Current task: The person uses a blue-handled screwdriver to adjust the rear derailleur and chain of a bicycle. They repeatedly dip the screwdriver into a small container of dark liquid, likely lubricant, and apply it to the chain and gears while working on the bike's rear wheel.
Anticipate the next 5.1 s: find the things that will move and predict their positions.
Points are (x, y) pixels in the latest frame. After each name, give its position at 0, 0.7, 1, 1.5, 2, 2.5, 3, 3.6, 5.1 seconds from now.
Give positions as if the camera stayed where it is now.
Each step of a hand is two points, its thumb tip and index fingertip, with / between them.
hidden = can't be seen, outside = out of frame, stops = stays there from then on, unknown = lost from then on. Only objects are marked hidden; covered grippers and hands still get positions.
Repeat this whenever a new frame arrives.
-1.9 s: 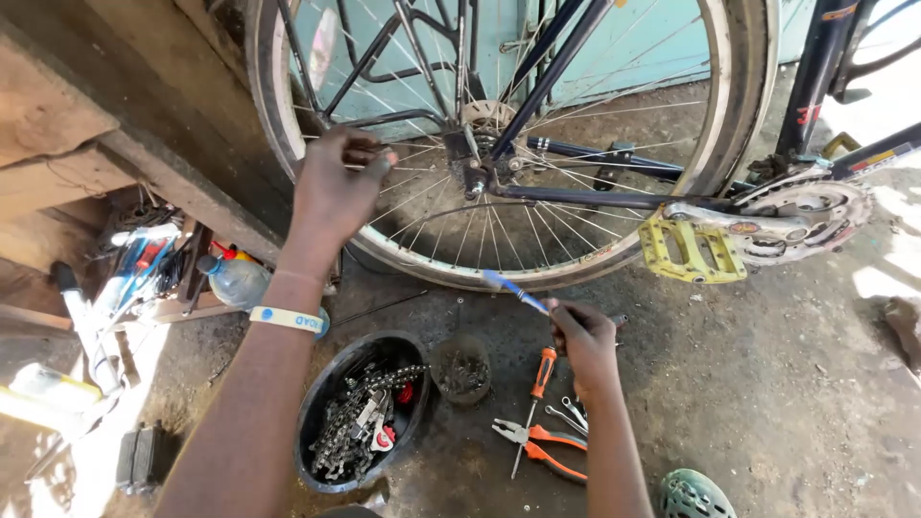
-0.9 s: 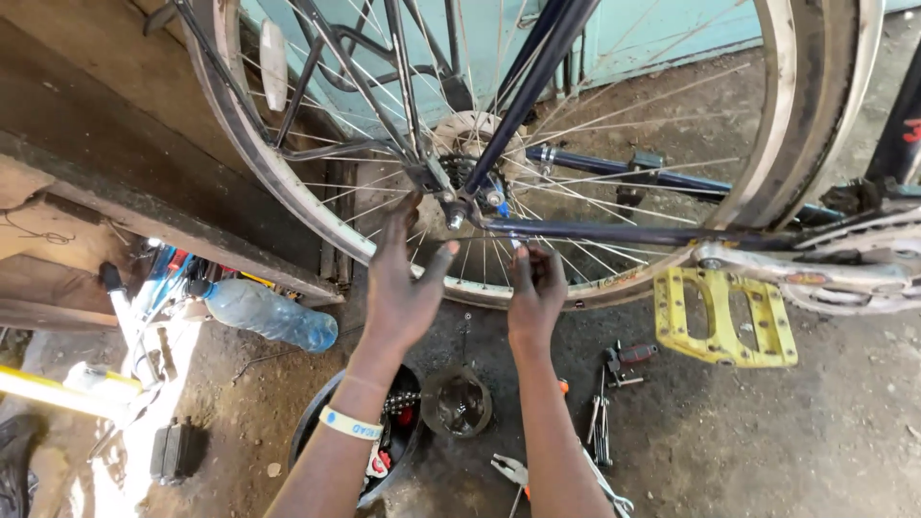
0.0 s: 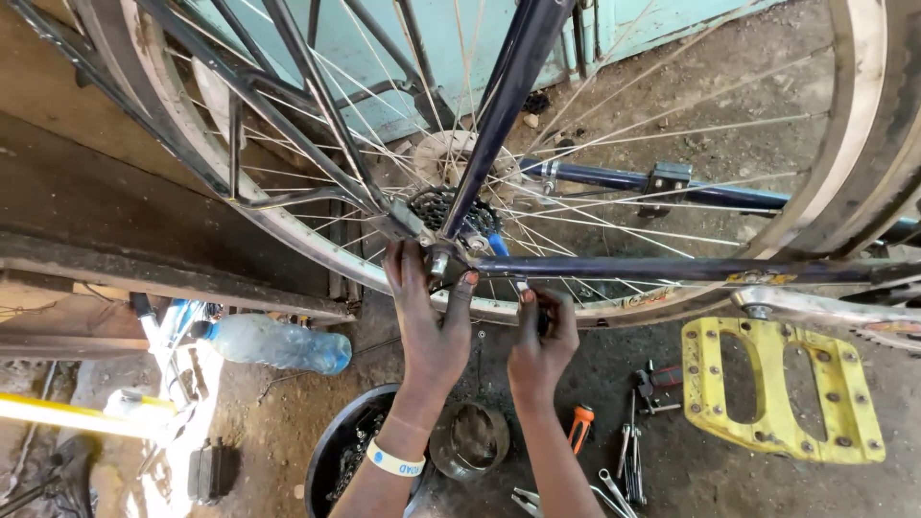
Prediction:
blue and white toothbrush: (517, 281) (516, 250) (514, 246) (506, 252) (507, 402) (495, 437) (508, 379) (529, 285) (497, 237)
left hand: (468, 276)/(421, 234) (468, 287)/(414, 235) (468, 283)/(413, 235) (467, 287)/(410, 234) (471, 266)/(403, 215) (470, 276)/(400, 222) (468, 275)/(385, 218) (446, 269)/(402, 210) (448, 257)/(399, 203)
right hand: (534, 295)/(531, 291) (538, 280)/(534, 269) (537, 281)/(535, 267) (519, 277)/(514, 273) (515, 401)/(525, 401) (493, 440)/(505, 431) (487, 449)/(488, 448) (543, 307)/(541, 296) (523, 260)/(515, 254)

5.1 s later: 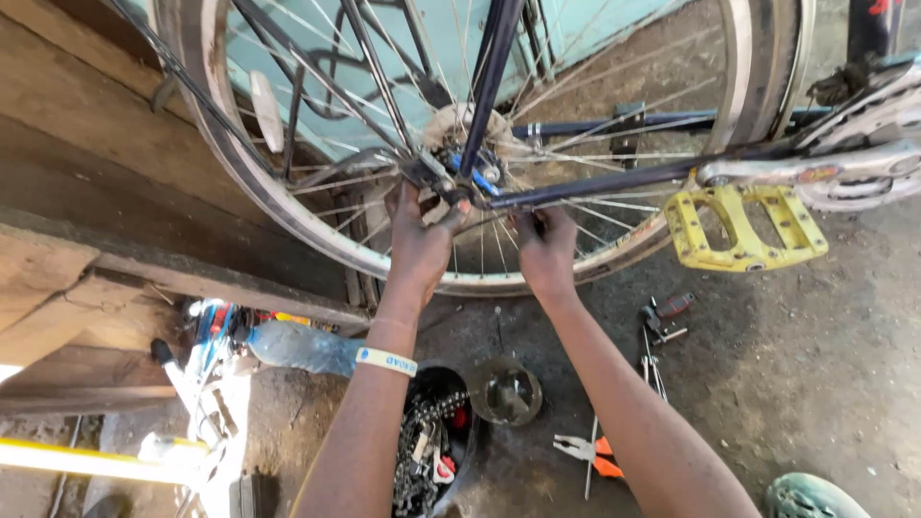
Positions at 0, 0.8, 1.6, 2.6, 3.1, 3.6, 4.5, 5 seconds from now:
blue and white toothbrush: (498, 194) (511, 217) (520, 225) (507, 190) (518, 199) (521, 220) (543, 243) (531, 228)
right hand: (522, 210)/(515, 206) (527, 225)/(519, 224) (534, 233)/(528, 238) (521, 203)/(513, 198) (524, 202)/(516, 204) (536, 232)/(531, 232) (556, 252)/(551, 254) (546, 236)/(539, 239)

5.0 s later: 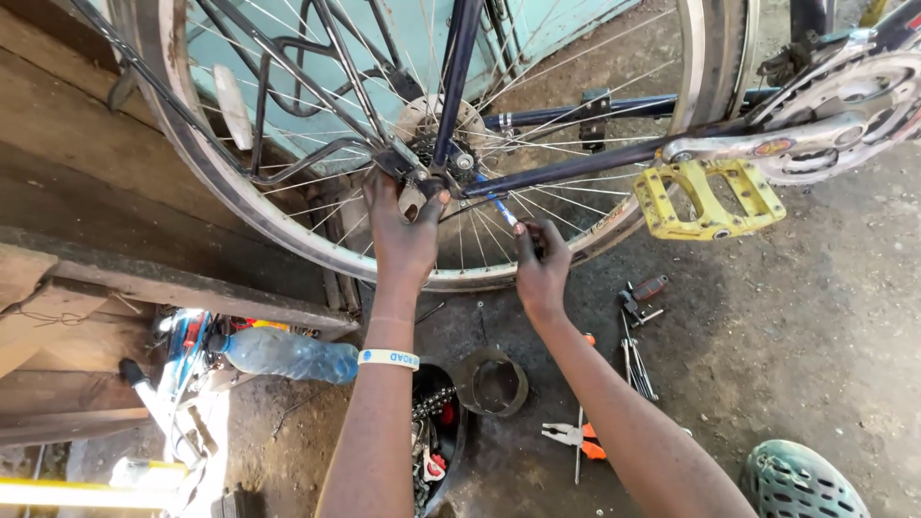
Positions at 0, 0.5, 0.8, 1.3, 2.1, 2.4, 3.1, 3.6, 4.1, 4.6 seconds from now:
blue and white toothbrush: (508, 217) (514, 204) (506, 201) (524, 365) (520, 318) (525, 228) (504, 203) (510, 211) (514, 206) (515, 232)
left hand: (442, 200)/(389, 156) (441, 188)/(384, 148) (444, 182)/(383, 145) (444, 192)/(398, 148) (446, 181)/(395, 141) (445, 183)/(409, 149) (442, 189)/(400, 150) (449, 189)/(411, 150) (448, 186)/(409, 145) (443, 191)/(398, 147)
right hand: (523, 224)/(516, 228) (528, 216)/(521, 218) (519, 211)/(515, 218) (536, 362)/(547, 353) (539, 313)/(534, 311) (533, 237)/(529, 226) (517, 215)/(509, 210) (521, 222)/(516, 219) (526, 220)/(521, 214) (526, 240)/(518, 234)

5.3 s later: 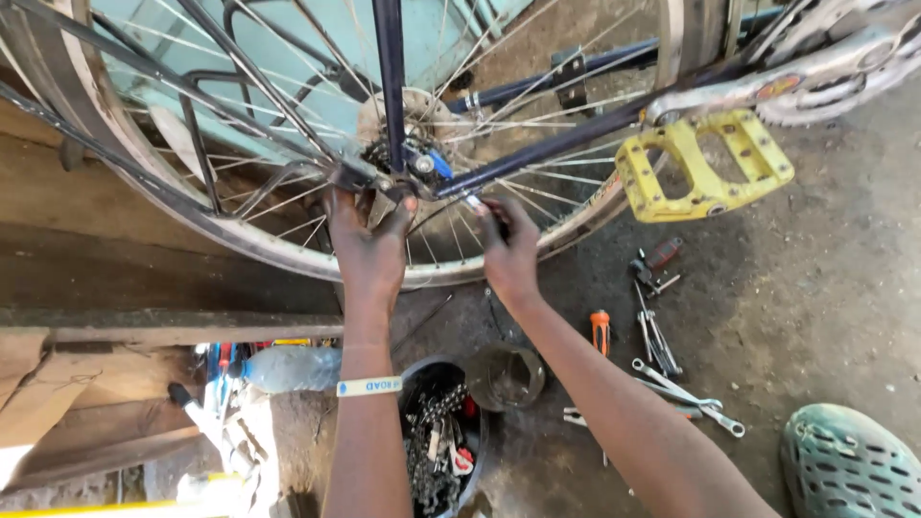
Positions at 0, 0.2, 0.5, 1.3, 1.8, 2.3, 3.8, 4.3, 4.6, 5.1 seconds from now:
blue and white toothbrush: (472, 200) (459, 190) (474, 202) (466, 182) (487, 195) (518, 359) (478, 186) (468, 192) (488, 216) (490, 200)
right hand: (481, 207)/(478, 203) (472, 202)/(467, 197) (490, 216)/(485, 211) (484, 201)/(475, 196) (497, 203)/(492, 199) (531, 348)/(536, 348) (484, 196)/(474, 199) (474, 201)/(467, 194) (496, 221)/(490, 223) (508, 214)/(497, 211)

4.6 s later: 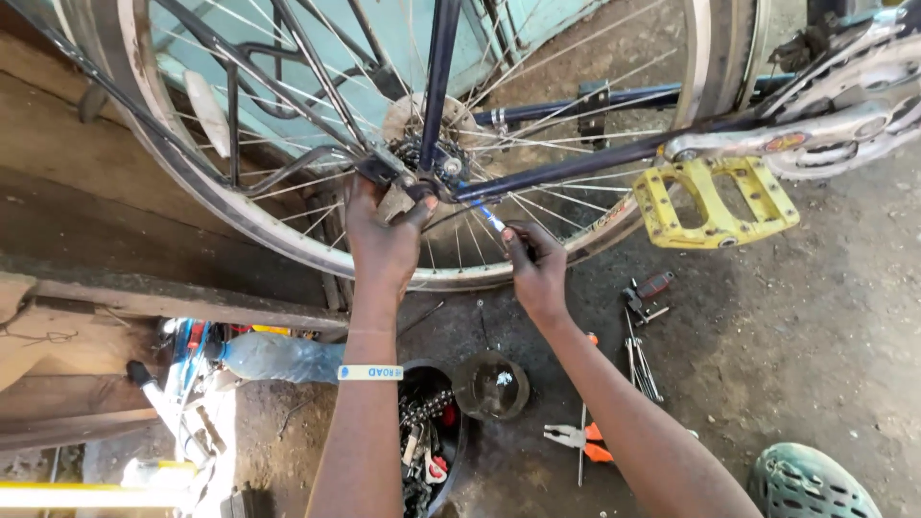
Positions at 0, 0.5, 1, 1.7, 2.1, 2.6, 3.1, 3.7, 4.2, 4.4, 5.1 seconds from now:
blue and white toothbrush: (498, 224) (501, 210) (499, 207) (479, 192) (478, 203) (478, 212) (477, 208) (480, 216) (471, 208) (501, 235) (497, 233)
left hand: (431, 196)/(382, 157) (432, 201)/(381, 160) (426, 201)/(373, 162) (429, 199)/(369, 159) (426, 204)/(375, 176) (426, 198)/(379, 172) (427, 193)/(377, 173) (420, 200)/(380, 175) (425, 196)/(380, 173) (428, 196)/(380, 173) (421, 194)/(371, 192)
right hand: (506, 230)/(499, 232) (517, 225)/(507, 222) (513, 215)/(503, 221) (480, 203)/(474, 203) (483, 212)/(476, 216) (492, 223)/(482, 222) (490, 219)/(482, 215) (491, 222)/(483, 219) (481, 217)/(473, 220) (511, 241)/(503, 243) (510, 242)/(499, 245)

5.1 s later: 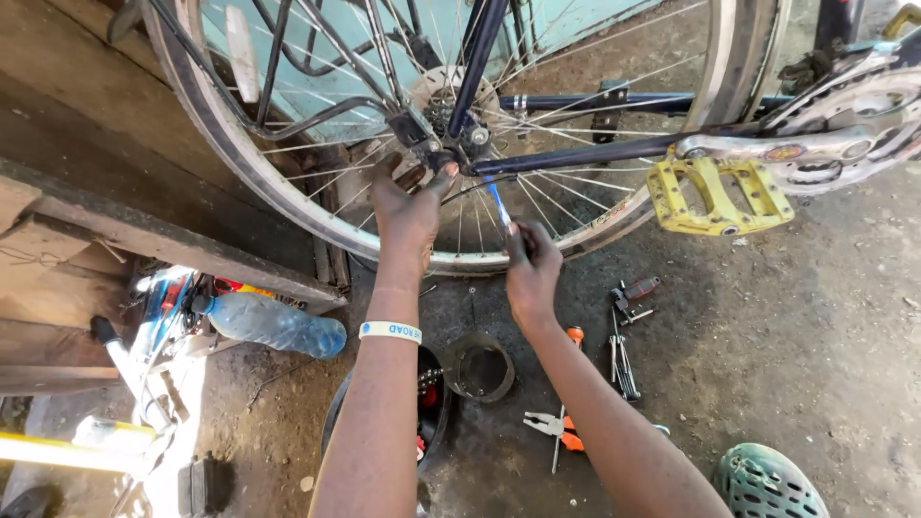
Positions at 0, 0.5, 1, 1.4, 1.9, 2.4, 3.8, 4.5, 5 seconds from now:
blue and white toothbrush: (505, 217) (513, 222) (502, 176) (512, 231) (507, 253) (484, 377) (495, 179) (503, 194) (489, 174)
left hand: (442, 165)/(390, 161) (449, 174)/(400, 137) (447, 161)/(400, 128) (451, 167)/(402, 131) (455, 172)/(412, 144) (454, 171)/(388, 150) (465, 185)/(416, 150) (447, 169)/(395, 136) (457, 170)/(409, 141)
right hand: (517, 227)/(506, 229) (521, 232)/(514, 234) (511, 193)/(513, 173) (523, 236)/(513, 238) (523, 262)/(511, 272) (490, 374)/(494, 348) (509, 192)/(500, 192) (516, 203)/(510, 204) (497, 187)/(491, 183)

